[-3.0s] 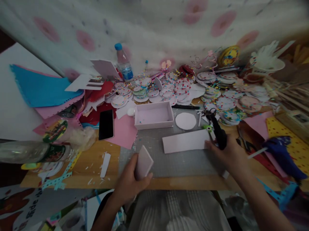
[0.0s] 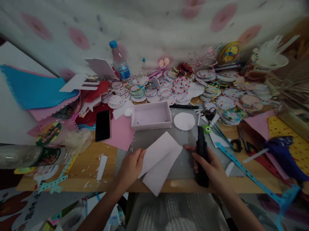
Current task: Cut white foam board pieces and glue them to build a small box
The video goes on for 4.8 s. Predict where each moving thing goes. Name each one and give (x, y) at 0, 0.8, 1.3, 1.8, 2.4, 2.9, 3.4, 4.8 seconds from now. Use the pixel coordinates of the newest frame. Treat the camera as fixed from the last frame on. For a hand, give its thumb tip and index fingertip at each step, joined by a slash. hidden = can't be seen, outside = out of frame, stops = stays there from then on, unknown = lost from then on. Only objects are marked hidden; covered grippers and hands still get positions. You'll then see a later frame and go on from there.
black utility knife: (202, 157) (199, 157) (204, 150) (206, 159) (206, 159) (206, 159) (209, 149) (180, 164)
long white foam board: (162, 171) (166, 172) (166, 172) (166, 175) (157, 180) (115, 154) stops
white foam board rectangle: (155, 153) (150, 163) (153, 154) (142, 162) (105, 169) (99, 185) (172, 147) (172, 151)
left hand: (143, 150)/(144, 157) (143, 168)/(142, 162) (154, 169)/(145, 149) (138, 161)/(142, 153) (85, 177)/(91, 162) (88, 178)/(93, 168) (163, 153)/(166, 152) (159, 156)/(162, 159)
right hand: (192, 152)/(192, 148) (190, 152)/(189, 149) (197, 153)/(199, 144) (192, 177)/(180, 165) (156, 195)/(148, 186) (155, 148)/(153, 138) (206, 154)/(206, 156) (188, 178)/(181, 169)

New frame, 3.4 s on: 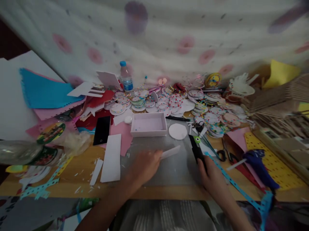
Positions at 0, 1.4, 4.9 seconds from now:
black utility knife: (199, 156) (174, 170) hidden
left hand: (159, 157)/(162, 157) (155, 160)/(157, 164) unknown
right hand: (196, 160)/(196, 162) (180, 183)/(174, 175) unknown

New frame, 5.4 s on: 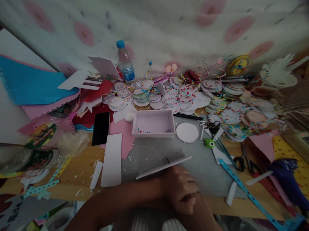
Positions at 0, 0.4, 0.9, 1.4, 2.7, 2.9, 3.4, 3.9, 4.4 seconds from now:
black utility knife: (168, 161) (173, 168) (182, 179) (194, 159) (199, 165) stops
white foam board rectangle: (162, 167) (157, 169) (147, 172) (136, 169) (154, 168) (154, 169) (155, 168) (156, 172) (155, 172)
small white foam square: hidden hidden (174, 151) (174, 151) (168, 161) (167, 162) (168, 161) (171, 165) (170, 167)
left hand: (194, 203)/(190, 195) (195, 204)/(202, 192) (146, 167)/(145, 170) (136, 167)/(135, 160) (158, 189)/(154, 149) (157, 189)/(154, 149) (157, 186)/(155, 150) (156, 192)/(157, 150) (151, 189)/(166, 169)

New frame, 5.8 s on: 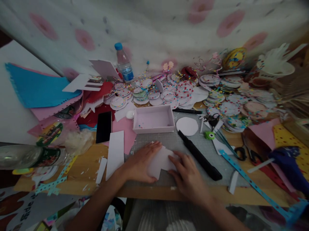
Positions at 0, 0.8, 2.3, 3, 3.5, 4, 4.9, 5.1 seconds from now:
white foam board rectangle: (156, 164) (157, 160) (171, 206) (154, 194) (154, 192) (159, 194) (162, 192) (161, 191)
small white foam square: (168, 160) (169, 153) (175, 188) (171, 190) (164, 184) (166, 180) (168, 177) (167, 177)
left hand: (155, 180)/(164, 146) (159, 176)/(164, 148) outside/(163, 173) (143, 163)/(161, 174) (156, 170)/(162, 169) (161, 169)/(165, 173) (170, 180)/(173, 177) (174, 203)/(172, 179)
right hand: (173, 168)/(168, 157) (174, 162)/(169, 152) (177, 211)/(174, 168) (172, 189)/(174, 186) (170, 181)/(160, 165) (169, 186)/(159, 162) (166, 204)/(160, 155) (165, 207)/(160, 152)

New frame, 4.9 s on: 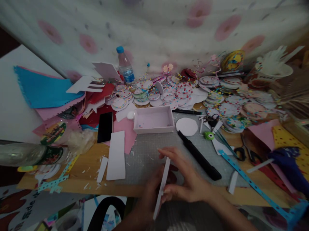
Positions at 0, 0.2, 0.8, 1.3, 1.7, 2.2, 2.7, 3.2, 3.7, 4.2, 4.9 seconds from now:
white foam board rectangle: (161, 189) (160, 188) (163, 189) (167, 192) (166, 190) (165, 189) (168, 192) (170, 194) (171, 195) (172, 194) (165, 195)
small white foam square: (167, 175) (166, 175) (167, 176) (172, 179) (172, 175) (171, 175) (174, 177) (176, 176) (176, 177) (176, 180) (169, 182)
left hand: (169, 177)/(172, 176) (172, 200)/(171, 177) (164, 167)/(172, 168) (169, 167)/(177, 173) (172, 165)/(177, 174) (171, 167)/(175, 175) (171, 165)/(175, 169) (170, 167)/(176, 173) (173, 176)/(177, 177) (174, 174)/(178, 172) (166, 174)/(171, 177)
right hand: (165, 200)/(159, 153) (164, 203)/(160, 151) (165, 200)/(159, 155) (168, 202)/(166, 168) (166, 197)/(168, 167) (165, 198)/(168, 168) (177, 161)/(172, 168) (179, 160)/(173, 167) (178, 159)/(173, 168) (178, 164)/(172, 170) (171, 165)/(168, 171)

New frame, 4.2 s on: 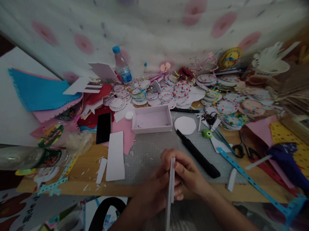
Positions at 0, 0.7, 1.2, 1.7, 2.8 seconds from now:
white foam board rectangle: (169, 194) (163, 194) (157, 203) (161, 205) (165, 200)
small white foam square: (173, 180) (167, 181) (162, 188) (165, 191) (169, 185)
left hand: (171, 173)/(176, 172) (164, 173)/(169, 177) (159, 182)/(165, 181) (162, 183)/(167, 182) (166, 178)/(172, 172)
right hand: (175, 163)/(170, 170) (168, 164)/(165, 170) (163, 169)/(160, 176) (165, 171)/(162, 180) (166, 198)/(160, 173)

